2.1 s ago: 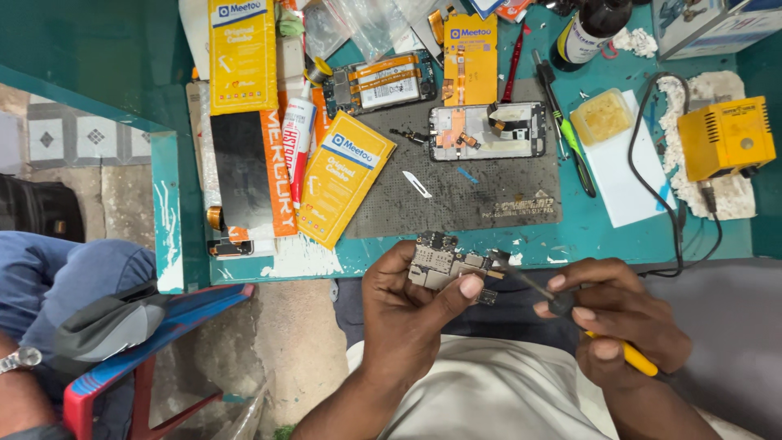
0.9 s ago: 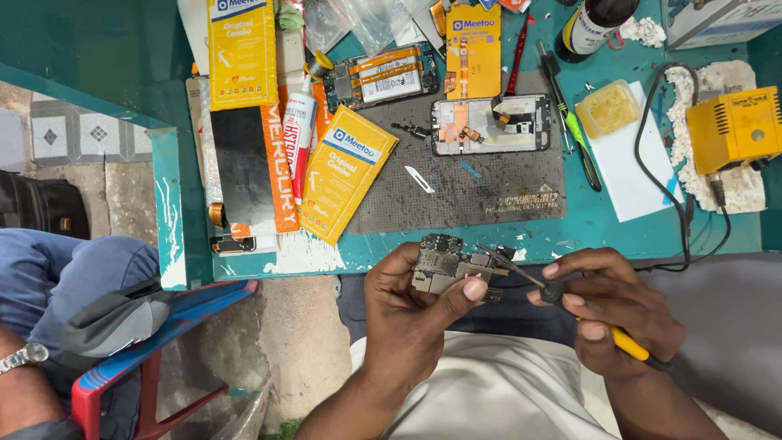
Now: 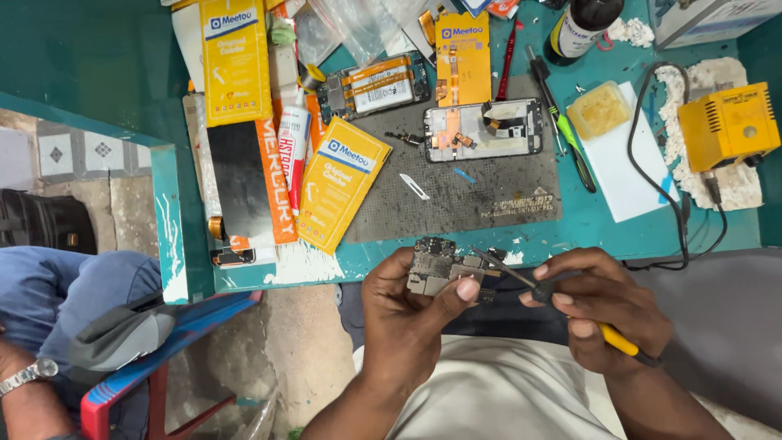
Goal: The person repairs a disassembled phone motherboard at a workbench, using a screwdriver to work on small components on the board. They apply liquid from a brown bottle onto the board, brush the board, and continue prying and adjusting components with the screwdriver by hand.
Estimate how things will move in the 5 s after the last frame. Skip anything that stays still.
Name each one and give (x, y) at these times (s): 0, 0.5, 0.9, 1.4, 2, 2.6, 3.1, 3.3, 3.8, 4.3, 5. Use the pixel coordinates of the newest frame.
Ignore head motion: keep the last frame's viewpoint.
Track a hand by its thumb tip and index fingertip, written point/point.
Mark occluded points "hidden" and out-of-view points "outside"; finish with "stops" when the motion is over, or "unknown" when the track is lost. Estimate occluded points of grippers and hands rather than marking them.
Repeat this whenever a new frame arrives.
phone motherboard: (447, 268) (462, 279) (458, 268) (430, 244) (417, 233) (443, 256) (447, 264) (449, 266) (452, 267) (410, 226) (459, 234)
yellow-handled soldering iron: (562, 304) (555, 234) (574, 238) (710, 248) (574, 290) (555, 310) (533, 307) (531, 304) (527, 301) (721, 178) (582, 278)
left hand: (469, 286)/(455, 259) (479, 294)/(462, 267) (480, 282)/(462, 257) (447, 239)/(433, 229) (429, 242)/(407, 208) (442, 263)/(420, 261) (451, 273)/(418, 275) (454, 273)/(420, 276) (457, 279)/(421, 278) (415, 239)/(395, 207) (434, 248)/(420, 219)
right hand: (584, 328)/(565, 298) (514, 277)/(549, 222) (550, 287)/(562, 217) (758, 261)/(692, 222) (577, 312)/(560, 276) (551, 329)/(557, 298) (525, 327)/(536, 294) (522, 327)/(532, 291) (523, 313)/(527, 283) (743, 204)/(701, 203) (619, 280)/(582, 267)

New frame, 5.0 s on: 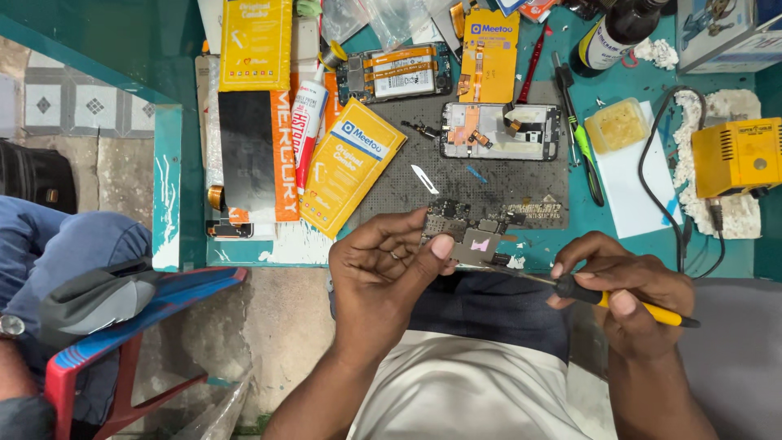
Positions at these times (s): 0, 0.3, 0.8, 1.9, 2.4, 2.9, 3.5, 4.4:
yellow-handled soldering iron: (584, 291) (584, 288) (585, 283) (583, 274) (583, 273) (581, 273) (585, 274) (631, 259)
right hand: (622, 297)/(585, 280) (621, 284)/(587, 275) (624, 278)/(586, 269) (620, 266)/(586, 265) (618, 260)/(585, 265) (614, 262)/(580, 266) (621, 264)/(584, 268) (675, 286)/(629, 257)

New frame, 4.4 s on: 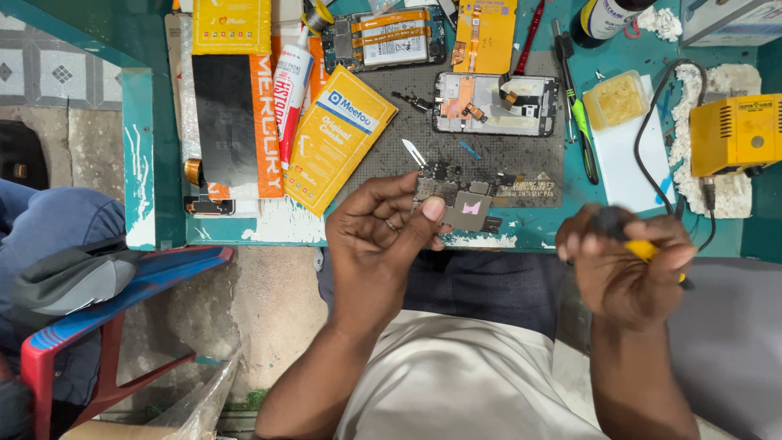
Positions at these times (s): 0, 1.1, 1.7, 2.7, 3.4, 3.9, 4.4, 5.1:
phone motherboard: (462, 199) (484, 224) (486, 225) (485, 230) (467, 217) stops
yellow-handled soldering iron: (626, 236) (599, 255) (566, 278) (564, 280) (553, 298) (548, 295) (553, 295) (530, 297)
left hand: (435, 210)/(423, 181) (459, 233)/(448, 205) (459, 238)/(447, 206) (459, 243)/(448, 213) (446, 229)/(423, 216) (441, 236)/(418, 224) stops
right hand: (669, 263)/(624, 234) (602, 311)/(602, 247) (572, 296)/(567, 268) (571, 297)/(567, 272) (561, 316)/(555, 293) (555, 312)/(549, 290) (539, 297)/(565, 283) (513, 293)/(525, 294)

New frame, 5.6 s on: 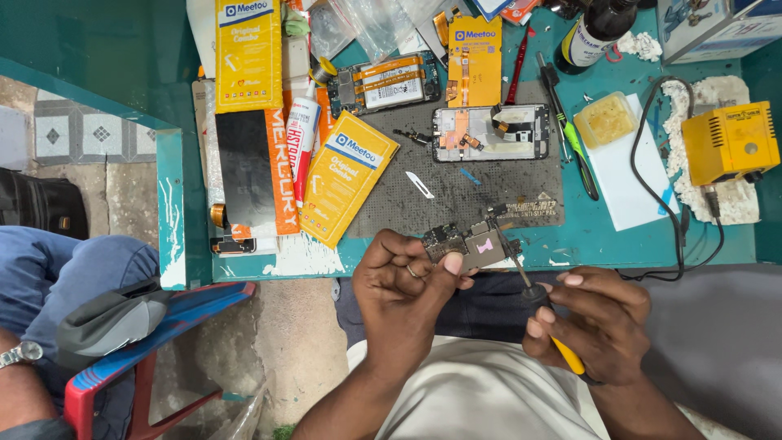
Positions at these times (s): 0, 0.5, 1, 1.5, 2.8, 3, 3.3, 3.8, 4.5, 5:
phone motherboard: (472, 243) (475, 245) (481, 249) (482, 250) (488, 262) (488, 262) (486, 262) (478, 246) (482, 251) (511, 279)
yellow-handled soldering iron: (544, 314) (549, 313) (549, 310) (550, 310) (569, 306) (569, 306) (568, 306) (562, 314) (557, 311) (612, 207)
left hand: (452, 258)/(426, 251) (456, 260)/(430, 253) (463, 265)/(436, 259) (462, 268)/(437, 257) (465, 275)/(448, 251) (466, 275)/(449, 251) (464, 273)/(446, 251) (456, 259)/(426, 253) (461, 264)/(433, 258) (491, 293)/(464, 277)
right hand: (530, 310)/(541, 314) (533, 308)/(544, 310) (534, 307)/(545, 309) (533, 307)/(544, 307) (558, 310)/(571, 302) (557, 310)/(569, 299) (556, 309)/(568, 300) (548, 318)/(564, 308) (543, 311)/(556, 310) (563, 270)/(599, 215)

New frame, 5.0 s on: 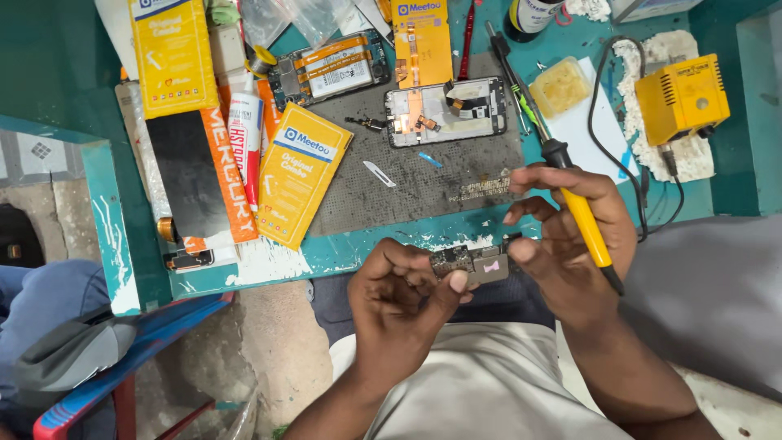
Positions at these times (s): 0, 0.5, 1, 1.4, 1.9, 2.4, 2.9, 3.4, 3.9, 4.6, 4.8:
phone motherboard: (475, 262) (477, 260) (425, 236) (441, 237) (447, 245) (449, 245) (448, 244) (444, 243) (443, 236) stops
yellow-handled soldering iron: (566, 178) (560, 180) (604, 227) (550, 292) (533, 297) (536, 286) (537, 283) (535, 282) (549, 273) (536, 274) (535, 272)
left hand: (457, 278)/(428, 264) (459, 276)/(432, 262) (429, 239)/(406, 190) (448, 254)/(435, 224) (447, 268)/(436, 249) (453, 269)/(439, 257) (452, 270)/(436, 258) (446, 261)/(434, 243) (437, 250)/(425, 216) (438, 253)/(429, 225) (437, 253)/(429, 226)
right hand: (523, 248)/(555, 187) (509, 243)/(539, 185) (649, 262)/(622, 206) (556, 315)/(562, 282) (531, 313)/(539, 292) (545, 300)/(551, 280) (545, 298)/(551, 277) (539, 296)/(545, 275) (567, 295)/(560, 263) (539, 286)/(546, 269) (538, 286)/(546, 269)

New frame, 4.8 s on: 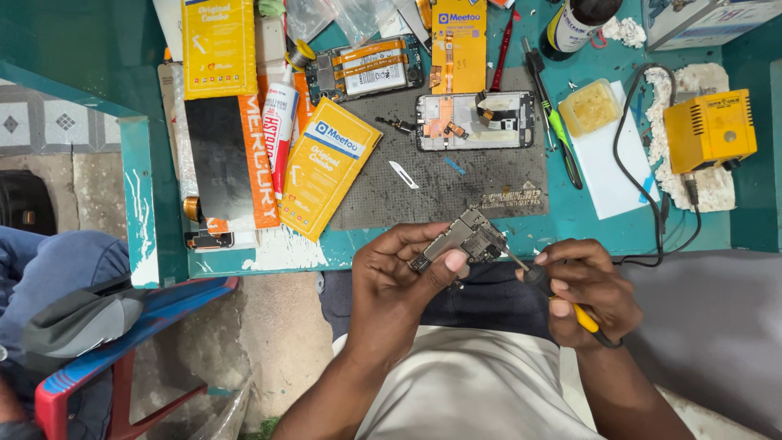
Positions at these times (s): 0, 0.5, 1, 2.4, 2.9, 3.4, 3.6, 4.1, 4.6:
phone motherboard: (464, 242) (455, 245) (470, 256) (497, 235) (472, 235) (468, 238) (462, 240) (468, 240) (469, 239)
yellow-handled soldering iron: (550, 288) (579, 297) (558, 300) (589, 210) (548, 310) (535, 308) (556, 321) (538, 326) (533, 312)
left hand: (456, 261)/(450, 233) (457, 257)/(413, 182) (467, 269)/(410, 182) (469, 266)/(454, 205) (464, 270)/(447, 227) (463, 272)/(445, 234) (446, 260)/(425, 226) (447, 256)/(425, 243) (449, 260)/(424, 248)
right hand: (552, 302)/(561, 287) (593, 314)/(593, 285) (563, 313)/(567, 293) (541, 242)/(584, 214) (547, 323)/(560, 293) (533, 322)/(539, 300) (557, 340)/(562, 311) (532, 341)/(542, 316) (519, 322)/(529, 306)

